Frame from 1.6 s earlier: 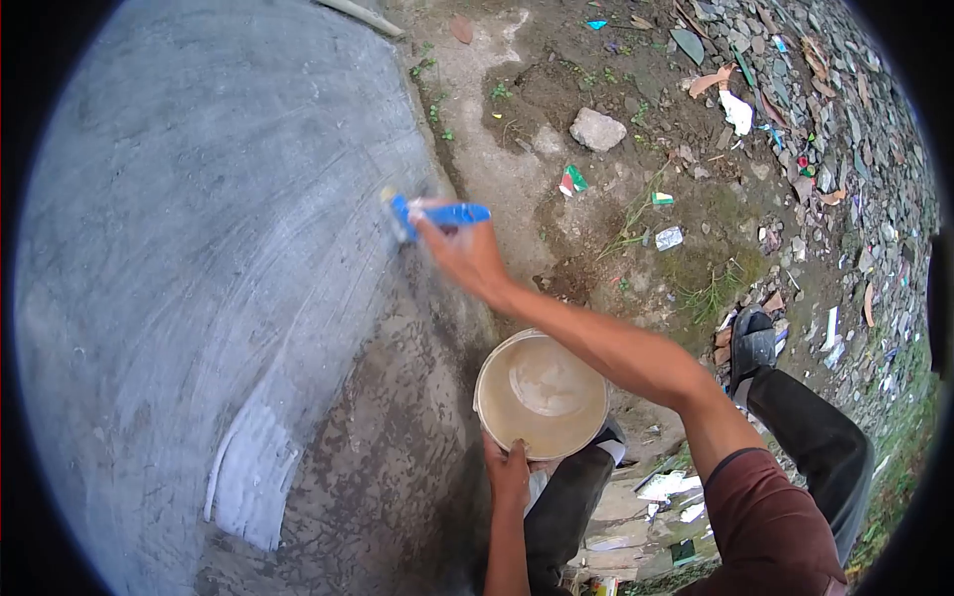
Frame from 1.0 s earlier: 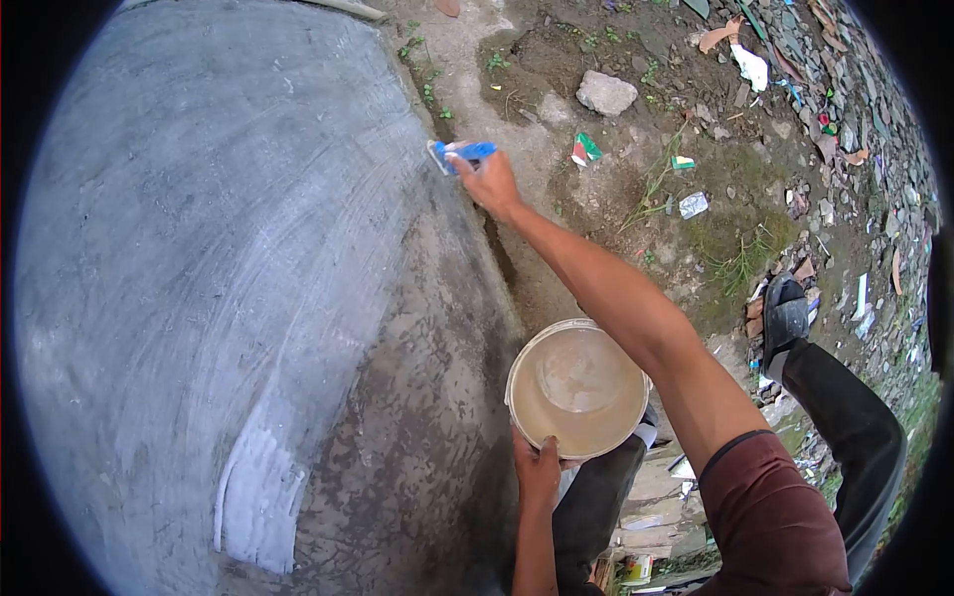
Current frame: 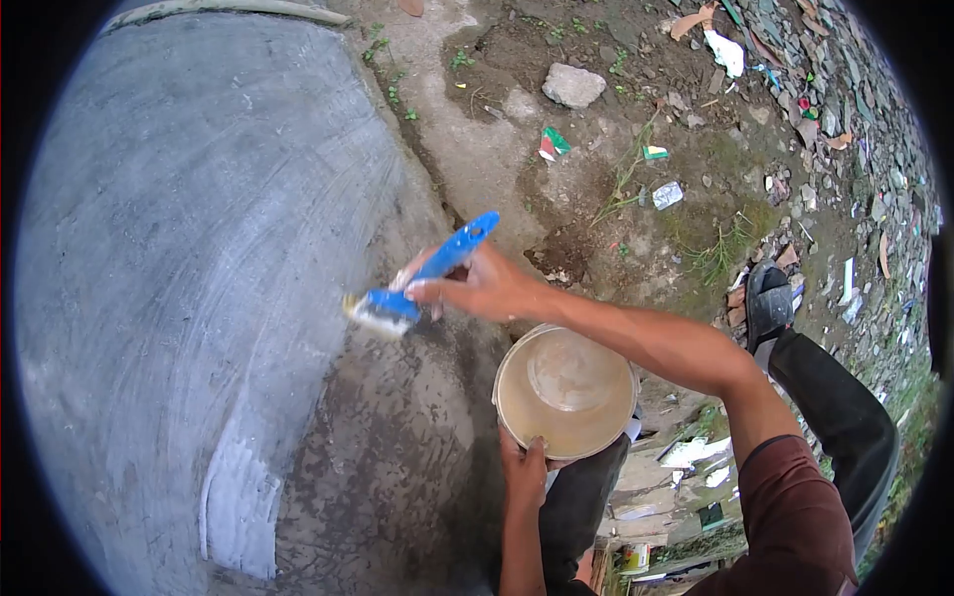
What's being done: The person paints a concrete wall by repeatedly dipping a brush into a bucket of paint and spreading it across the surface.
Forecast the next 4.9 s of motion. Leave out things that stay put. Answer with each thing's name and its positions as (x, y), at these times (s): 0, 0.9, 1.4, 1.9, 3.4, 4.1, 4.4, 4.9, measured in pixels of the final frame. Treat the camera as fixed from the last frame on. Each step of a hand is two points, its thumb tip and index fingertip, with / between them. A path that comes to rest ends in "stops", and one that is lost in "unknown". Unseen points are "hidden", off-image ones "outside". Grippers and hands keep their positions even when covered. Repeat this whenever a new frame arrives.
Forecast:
blue-handled paintbrush: (422, 277) (362, 434) (376, 512) (424, 257) (396, 324) (453, 225) (408, 381) (452, 180)
white plastic paint bucket: (566, 392) (586, 384) (590, 397) (586, 432) (625, 399) (608, 395) (600, 373) (589, 385)
left hand: (539, 439)/(515, 409) (561, 444)/(532, 413) (574, 454)/(540, 433) (584, 469)/(554, 440) (601, 448)/(574, 429) (592, 444)/(568, 415) (581, 432)/(551, 409) (576, 428)/(549, 397)
right hand: (411, 275)/(402, 270) (359, 449)/(343, 428) (352, 526)/(341, 512) (398, 268)/(401, 265) (363, 356)/(360, 348) (433, 238)/(435, 231) (395, 403)/(389, 387) (434, 195)/(438, 186)

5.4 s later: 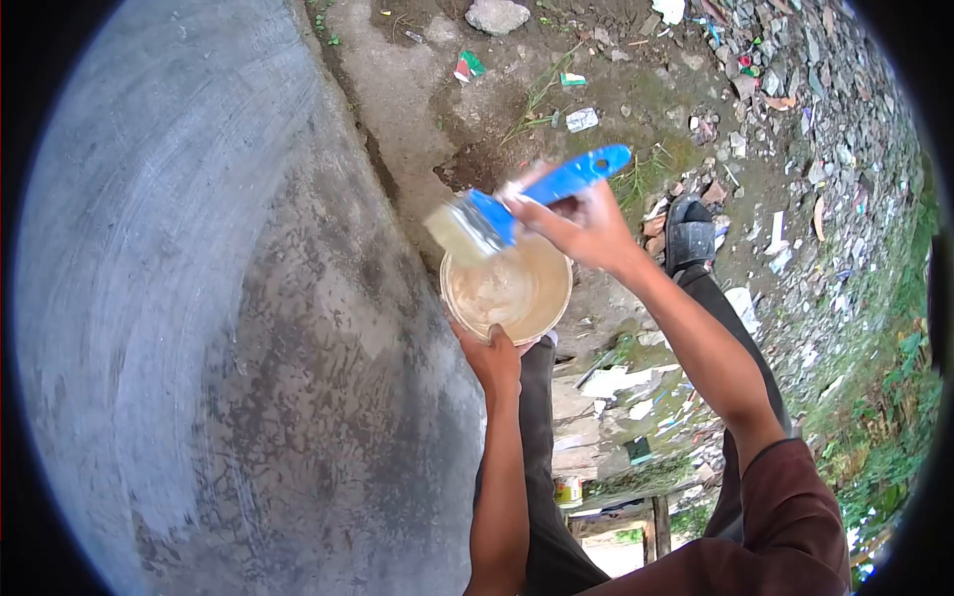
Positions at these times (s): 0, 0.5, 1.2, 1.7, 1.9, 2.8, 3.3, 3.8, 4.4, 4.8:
blue-handled paintbrush: (525, 200) (516, 269) (317, 423) (337, 355) (345, 395) (366, 112) (336, 175) (342, 190) (361, 154) (364, 157)
white plastic paint bucket: (507, 288) (526, 290) (505, 305) (526, 306) (524, 302) (471, 306) (466, 291) (480, 286) (475, 290) (482, 289)
left hand: (499, 329)/(459, 305) (530, 346)/(473, 319) (512, 355)/(465, 348) (526, 359)/(490, 344) (521, 352)/(481, 344) (480, 346)/(441, 329) (467, 336)/(425, 321) (480, 334)/(440, 316) stops
right hand: (506, 210)/(499, 198) (520, 274)/(512, 262) (311, 429)/(299, 407) (327, 381)/(318, 361) (336, 394)/(325, 381) (352, 113)/(355, 109) (328, 178)/(324, 171) (332, 208)/(329, 200) (358, 160)/(362, 153) (357, 158)/(359, 155)

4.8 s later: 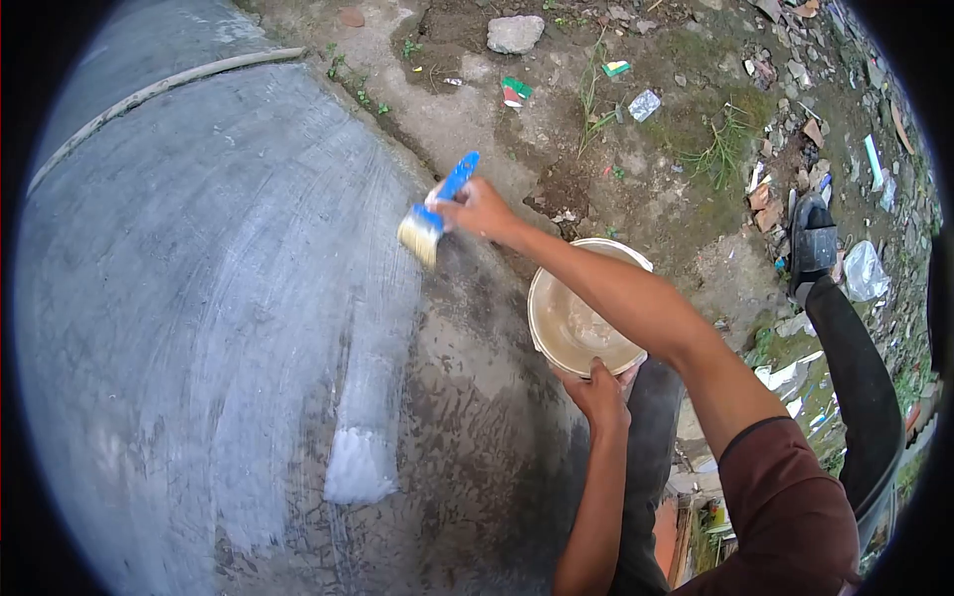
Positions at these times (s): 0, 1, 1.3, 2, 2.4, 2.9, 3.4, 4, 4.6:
blue-handled paintbrush: (440, 206) (630, 288) (625, 286) (459, 177) (459, 240) (437, 219) (452, 202) (427, 330) (369, 381)
white plastic paint bucket: (592, 310) (630, 317) (622, 319) (588, 327) (593, 319) (596, 321) (603, 327) (666, 396) (636, 512)
left hand: (599, 359)/(555, 348) (651, 374)/(589, 361) (641, 375)/(581, 366) (609, 373)/(565, 363) (609, 368)/(563, 360) (611, 372)/(566, 362) (618, 372)/(580, 365) (685, 451)/(633, 447) (640, 550)/(590, 538)
right hand: (432, 208)/(436, 205) (632, 295)/(623, 281) (622, 297)/(618, 286) (447, 192)/(453, 185) (447, 241)/(445, 234) (427, 235)/(430, 226) (448, 217)/(454, 205) (415, 356)/(419, 341) (352, 389)/(360, 379)

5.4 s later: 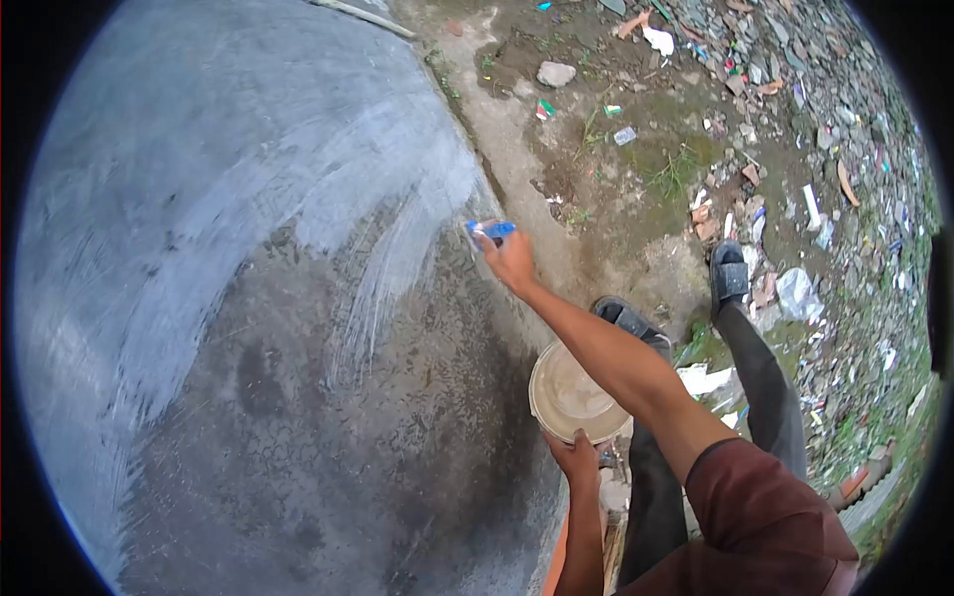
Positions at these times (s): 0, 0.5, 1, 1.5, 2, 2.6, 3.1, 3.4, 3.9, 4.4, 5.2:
blue-handled paintbrush: (489, 231) (402, 338) (367, 380) (446, 167) (383, 200) (405, 253) (396, 145) (289, 408) (351, 141) (285, 351) (308, 465)
white plastic paint bucket: (581, 392) (593, 384) (569, 369) (553, 351) (547, 309) (571, 346) (546, 361) (537, 363) (525, 395) (535, 380) (577, 415)
left hand: (584, 432)/(546, 414) (588, 435)/(552, 419) (565, 431)/(528, 409) (553, 400)/(515, 384) (550, 362)/(514, 351) (564, 386)/(533, 376) (548, 418)/(512, 396) (527, 432)/(500, 412) (531, 461)/(483, 432) (552, 452)/(490, 428) (594, 481)/(537, 460)
right hand: (472, 245)/(474, 240) (399, 349)/(394, 336) (358, 376)/(356, 367) (436, 176)/(439, 174) (379, 204)/(375, 205) (395, 262)/(392, 260) (378, 158)/(381, 157) (281, 432)/(282, 412) (336, 153)/(343, 150) (277, 356)/(280, 344) (307, 478)/(300, 466)

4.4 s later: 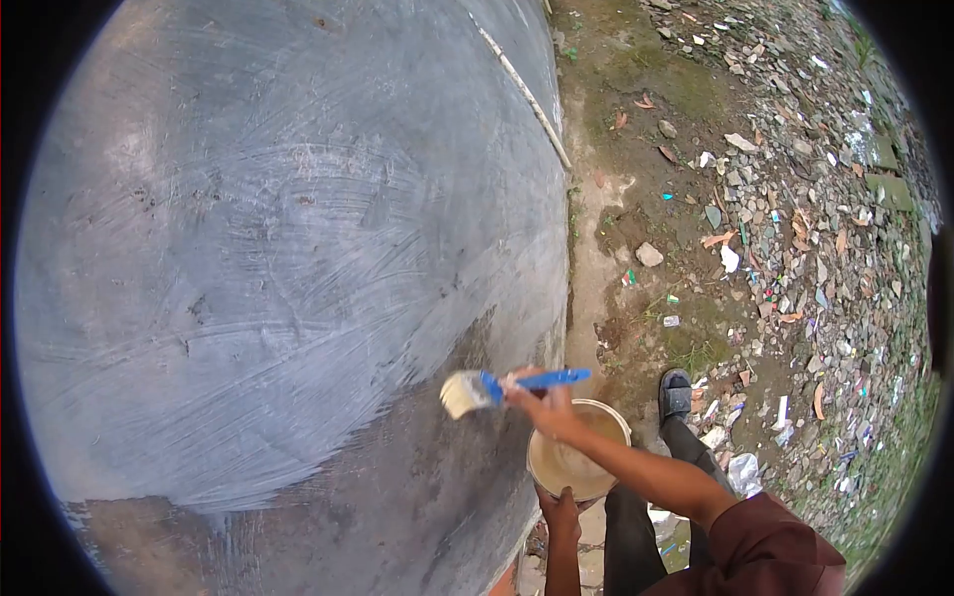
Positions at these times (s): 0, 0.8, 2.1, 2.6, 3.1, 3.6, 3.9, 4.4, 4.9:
blue-handled paintbrush: (511, 386) (503, 444) (579, 308) (559, 366) (581, 321) (579, 322) (581, 315) (556, 353) (578, 320)
white plastic paint bucket: (578, 450) (589, 478) (600, 435) (602, 425) (600, 426) (593, 421) (599, 422) (612, 413) (610, 422)
left hand: (573, 491)/(538, 468) (584, 517)/(552, 498) (588, 459)/(568, 443) (590, 450)/(572, 437) (589, 446)/(575, 433) (584, 440)/(571, 428) (591, 440)/(576, 429) (601, 433)/(583, 424) (604, 441)/(585, 430)
right hand: (508, 387)/(505, 380) (499, 450)/(494, 443) (573, 305)/(573, 304) (555, 367)/(551, 364) (575, 320)/(576, 318) (573, 321)/(572, 319) (576, 314)/(574, 314) (553, 357)/(549, 351) (573, 321)/(572, 321)

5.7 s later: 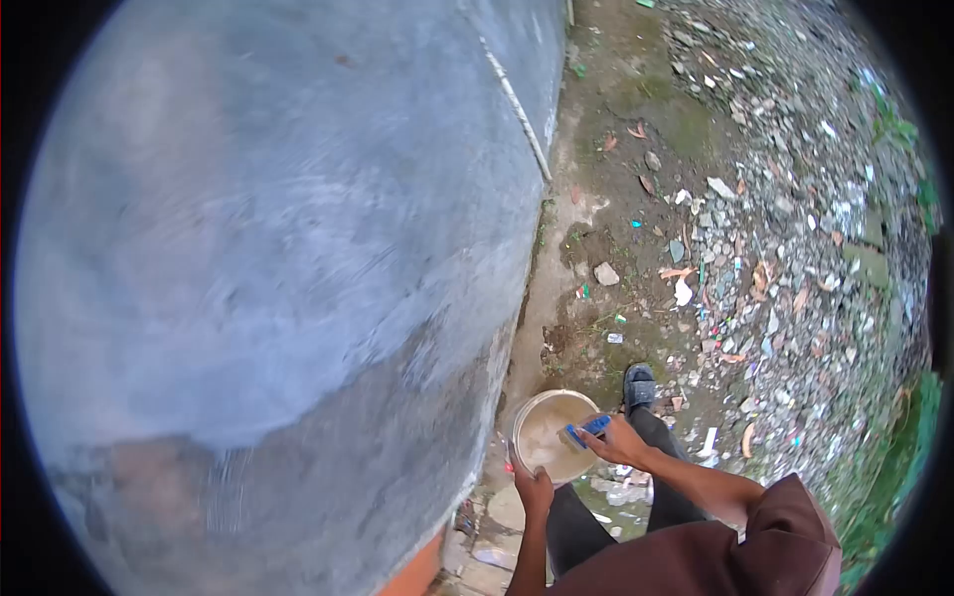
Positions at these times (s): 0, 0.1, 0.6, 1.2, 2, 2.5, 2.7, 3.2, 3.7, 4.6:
blue-handled paintbrush: (584, 431) (587, 439) (560, 501) outside outside outside outside outside hidden hidden
white plastic paint bucket: (556, 437) (559, 446) (547, 554) outside outside (658, 595) outside outside hidden hidden
left hand: (539, 472)/(510, 445) (546, 483)/(513, 454) (560, 579)/(505, 570) outside outside outside outside outside unknown
right hand: (581, 432)/(583, 429) (580, 445)/(586, 442) (551, 510)/(550, 491) outside outside outside outside outside unknown

